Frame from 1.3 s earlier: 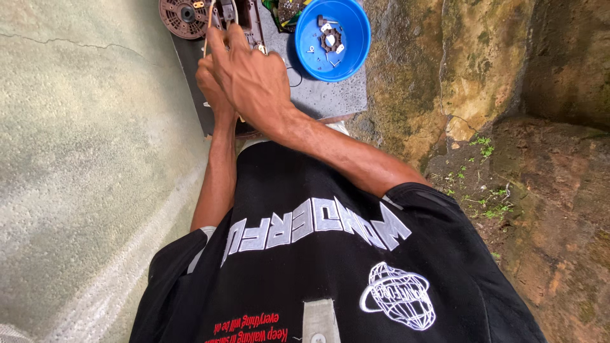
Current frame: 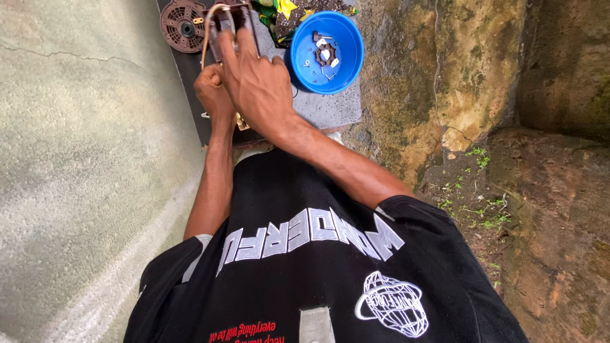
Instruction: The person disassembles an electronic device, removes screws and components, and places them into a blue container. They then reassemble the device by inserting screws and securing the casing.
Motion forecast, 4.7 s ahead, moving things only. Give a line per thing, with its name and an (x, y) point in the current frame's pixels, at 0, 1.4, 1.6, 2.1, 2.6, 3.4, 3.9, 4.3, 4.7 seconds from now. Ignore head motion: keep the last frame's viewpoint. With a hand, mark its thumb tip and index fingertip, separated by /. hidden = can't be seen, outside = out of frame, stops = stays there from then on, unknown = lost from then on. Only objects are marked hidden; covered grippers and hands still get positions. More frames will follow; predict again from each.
red and white screwdriver: hidden hidden hidden (243, 60) (249, 56) (255, 65) (260, 63) (262, 64) (348, 44)
left hand: (230, 63)/(231, 71) (232, 60)/(230, 71) (228, 61)/(227, 64) (229, 60)/(228, 62) (230, 60)/(228, 61) (229, 61)/(228, 61) (229, 62)/(226, 60) (230, 61)/(227, 58) (231, 59)/(229, 52)
right hand: (227, 72)/(229, 43) (230, 72)/(234, 57) (232, 76)/(226, 43) (231, 67)/(238, 44) (236, 70)/(251, 54) (254, 79)/(246, 67) (245, 75)/(246, 59) (250, 75)/(250, 63) (339, 55)/(349, 47)

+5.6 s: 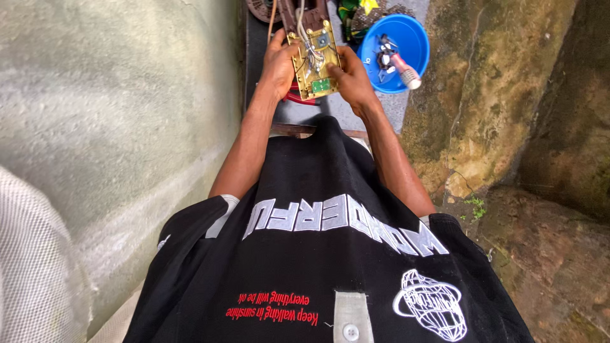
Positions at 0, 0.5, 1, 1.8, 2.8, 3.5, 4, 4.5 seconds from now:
left hand: (297, 42)/(296, 27) (275, 39)/(278, 43) (255, 2)/outside (301, 36)/(300, 31) (303, 31)/(300, 25) (303, 34)/(300, 28) stops
right hand: (329, 64)/(328, 52) (338, 71)/(334, 60) (337, 75)/(335, 64) (331, 69)/(333, 60) outside outside outside outside

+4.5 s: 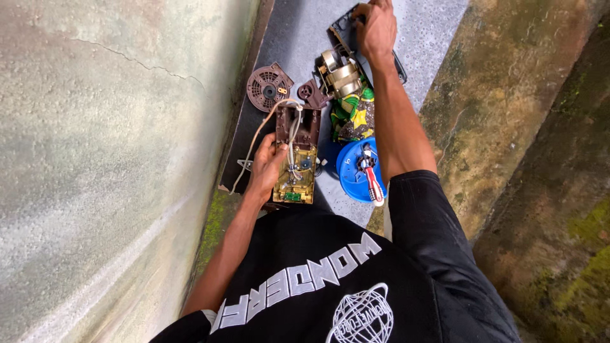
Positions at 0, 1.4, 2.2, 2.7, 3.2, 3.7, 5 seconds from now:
right hand: (358, 23)/(358, 12) (362, 21)/(359, 15) (361, 20)/(359, 19) (354, 8)/(353, 10) (348, 17)/(349, 16) (354, 11)/(355, 8) (301, 26)/(298, 22)

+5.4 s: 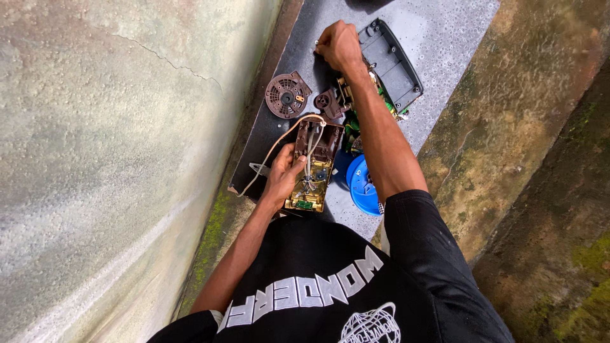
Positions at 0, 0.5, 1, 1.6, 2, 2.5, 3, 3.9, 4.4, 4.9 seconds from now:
brown and gold appliance housing with wires: (313, 166) (313, 166) (314, 165) (311, 168) (309, 166) (315, 162) (313, 157) (306, 150) (305, 149) (315, 149)
black rectangular base cover: (388, 67) (388, 67) (388, 64) (420, 105) (424, 219) (412, 238) (334, 241) (307, 219) (305, 223) (341, 239)
small white round cap: (316, 50) (316, 63) (315, 78) (315, 78) (315, 78) (315, 78) (315, 78) (315, 78) (315, 78) hidden
left hand: (304, 157)/(305, 148) (305, 158)/(306, 149) (306, 157)/(306, 147) (301, 156)/(297, 145) (302, 156)/(302, 151) (309, 151)/(309, 147) (302, 144)/(308, 141) (301, 137)/(310, 143) (300, 138)/(313, 138) (294, 134)/(306, 122)
right hand: (323, 45)/(322, 44) (325, 46)/(322, 43) (384, 59)/(406, 34) (412, 107)/(418, 97) (412, 204)/(403, 165) (418, 196)/(398, 172) (339, 195)/(356, 181) (299, 169)/(345, 166) (300, 173)/(346, 164) (337, 187)/(374, 179)

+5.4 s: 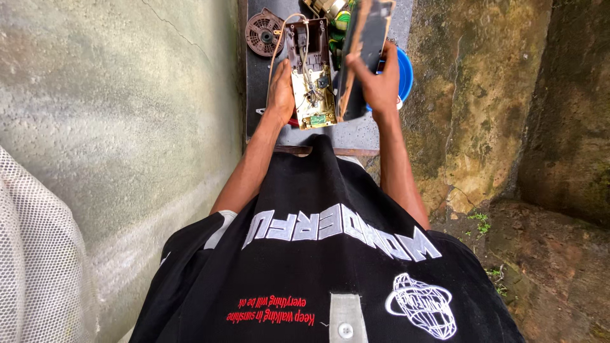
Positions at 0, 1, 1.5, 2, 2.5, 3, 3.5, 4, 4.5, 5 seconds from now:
brown and gold appliance housing with wires: (311, 74) (313, 74) (302, 75) (300, 72) (300, 73) (299, 74) (303, 73) (299, 74) stops
black rectangular base cover: (364, 59) (367, 69) (329, 70) (318, 71) (318, 73) (314, 70) (310, 71) (304, 72) (305, 72) (320, 70)
left hand: (286, 63)/(287, 60) (289, 61)/(287, 58) (287, 59)/(302, 57) (293, 62)/(302, 64) (295, 62)/(303, 64) (305, 62)/(302, 57) (298, 61)/(298, 57) (295, 57)/(287, 57) (286, 55)/(296, 55) (270, 54)/(299, 57)
right hand: (350, 62)/(373, 46) (389, 50)/(355, 48) (311, 73)/(351, 43) (300, 76)/(338, 47) (299, 75)/(336, 47) (310, 73)/(332, 40) (318, 70)/(319, 61) (311, 39)/(313, 48) (304, 54)/(322, 33) (306, 76)/(344, 29)

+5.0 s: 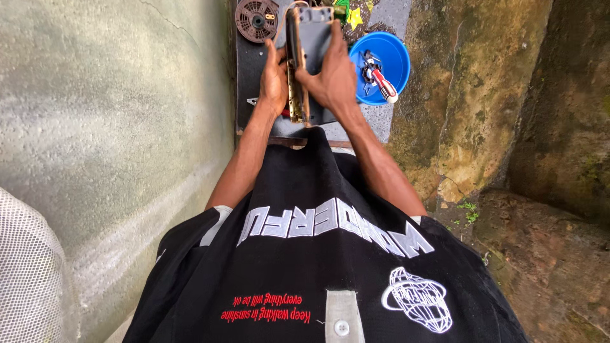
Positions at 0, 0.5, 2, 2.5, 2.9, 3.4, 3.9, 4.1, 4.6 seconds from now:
black rectangular base cover: (318, 65) (379, 60) (318, 65) (313, 66) (310, 66) (310, 66) (310, 63) stops
left hand: (265, 46)/(296, 50) (264, 46)/(294, 45) (285, 48)/(295, 50) (306, 49)/(288, 28) (303, 47)/(294, 28) (306, 52)/(297, 33) (311, 62)/(294, 38) (309, 61)/(295, 38) (311, 62)/(299, 50)
right hand: (303, 71)/(344, 22) (361, 60)/(408, 28) (293, 72)/(340, 18) (294, 71)/(338, 21) (323, 54)/(331, 30) (320, 64)/(319, 53) (317, 68)/(320, 48) (312, 79)/(323, 51) (332, 71)/(334, 61)

